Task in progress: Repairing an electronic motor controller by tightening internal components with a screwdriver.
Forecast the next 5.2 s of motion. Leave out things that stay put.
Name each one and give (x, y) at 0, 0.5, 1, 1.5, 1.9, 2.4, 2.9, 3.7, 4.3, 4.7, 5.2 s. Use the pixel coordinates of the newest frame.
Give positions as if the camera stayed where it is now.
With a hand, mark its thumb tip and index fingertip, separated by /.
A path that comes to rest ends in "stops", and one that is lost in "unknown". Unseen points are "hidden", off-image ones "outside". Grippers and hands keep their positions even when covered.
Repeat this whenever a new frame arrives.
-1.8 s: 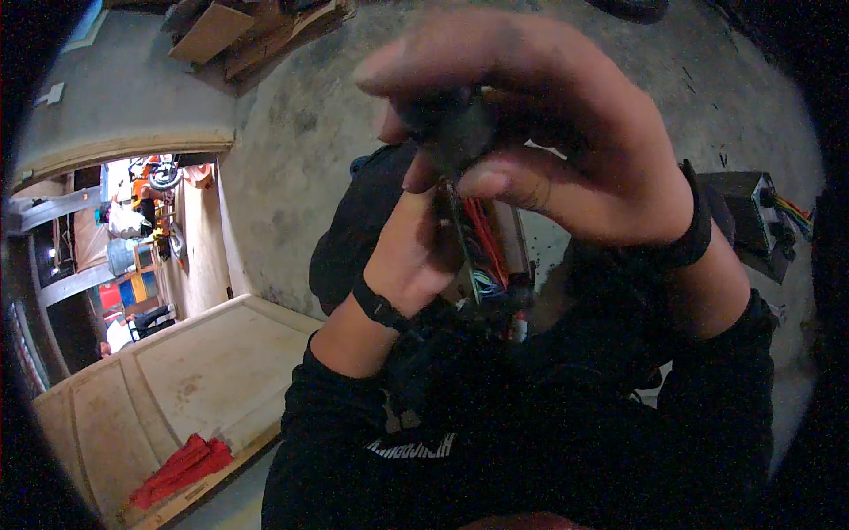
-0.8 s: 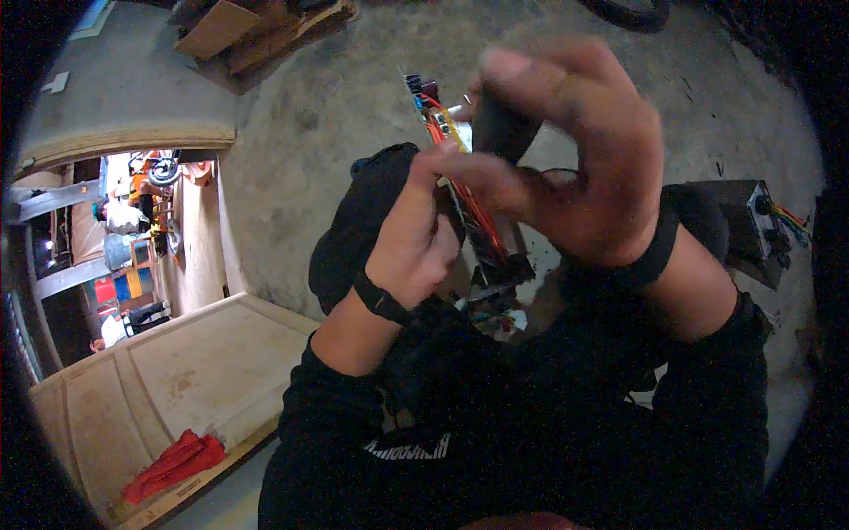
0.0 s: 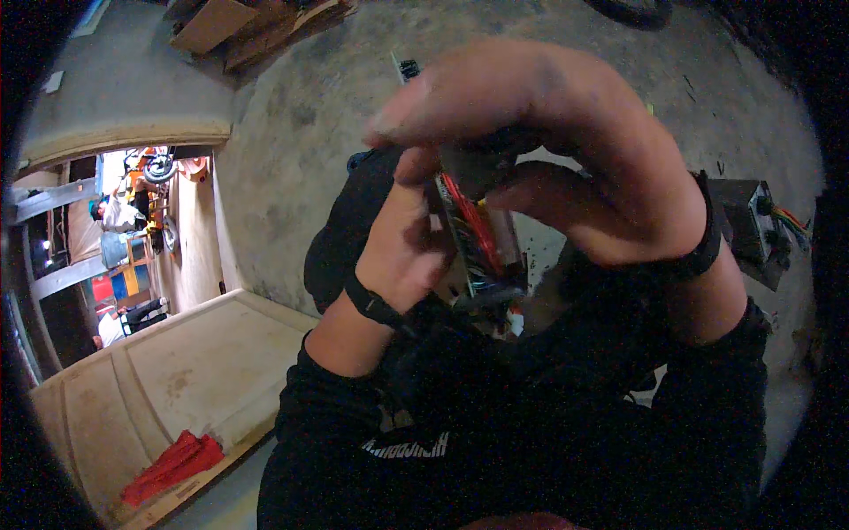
motor controller circuit board with wires: (467, 205) (463, 210) (459, 187) (397, 151) (331, 168) (273, 227) (317, 188) (418, 111) (525, 117) (492, 130) (490, 131)
black-handled screwdriver: (480, 159) (475, 170) (488, 143) (623, 58) hidden hidden hidden hidden (668, 82) (593, 105) (561, 161)
left hand: (418, 133)/(474, 131) (429, 143)/(477, 141) (437, 128)/(487, 129) (314, 105)/(364, 86) (264, 156)/(309, 119) (262, 261)/(253, 187) (258, 177)/(301, 145) (358, 75)/(433, 72) (480, 63)/(527, 75) (463, 85)/(502, 86) (478, 110)/(493, 104)
right hand: (488, 201)/(416, 116) (462, 190)/(399, 118) (474, 177)/(433, 82) (632, 24)/(627, 22) (529, 168)/(535, 167) (535, 213)/(532, 219) (516, 217)/(516, 221) (555, 118)/(562, 122) (625, 31)/(617, 30) (557, 102)/(549, 79) (534, 165)/(528, 140)

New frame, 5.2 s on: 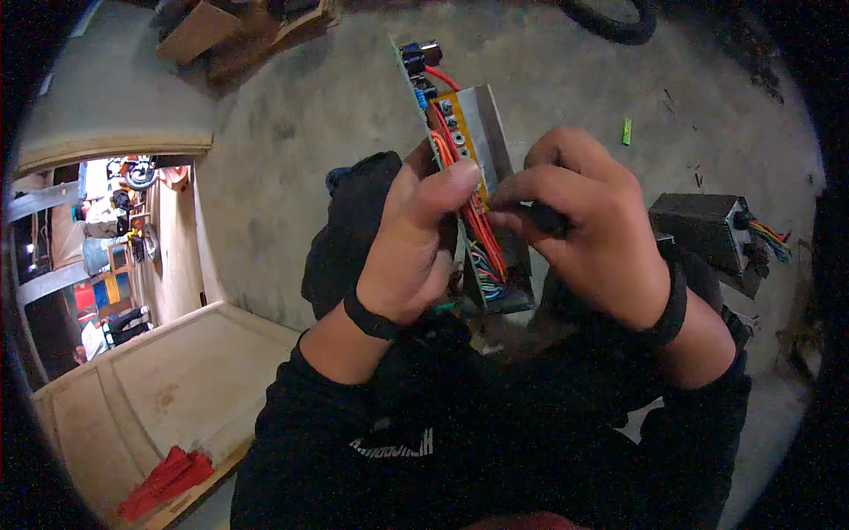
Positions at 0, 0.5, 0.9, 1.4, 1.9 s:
black-handled screwdriver: (547, 217) (534, 216) (526, 215) stops
right hand: (518, 219)/(513, 195) (514, 221)/(507, 195) (505, 219)/(502, 196) (497, 220)/(507, 199) (506, 216)/(508, 196)

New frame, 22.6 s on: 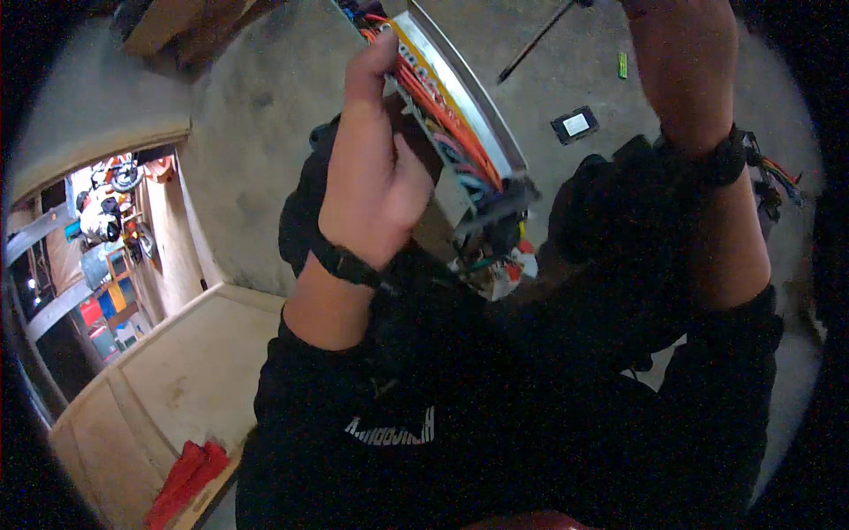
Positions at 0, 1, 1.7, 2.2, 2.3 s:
motor controller circuit board with wires: (446, 109) (270, 148) (306, 129) (339, 131) (345, 139)
black-handled screwdriver: (564, 13) hidden hidden outside (517, 4)
left hand: (406, 35)/(440, 28) (221, 151)/(253, 121) (249, 116)/(284, 99) (284, 101)/(327, 81) (288, 109)/(331, 89)

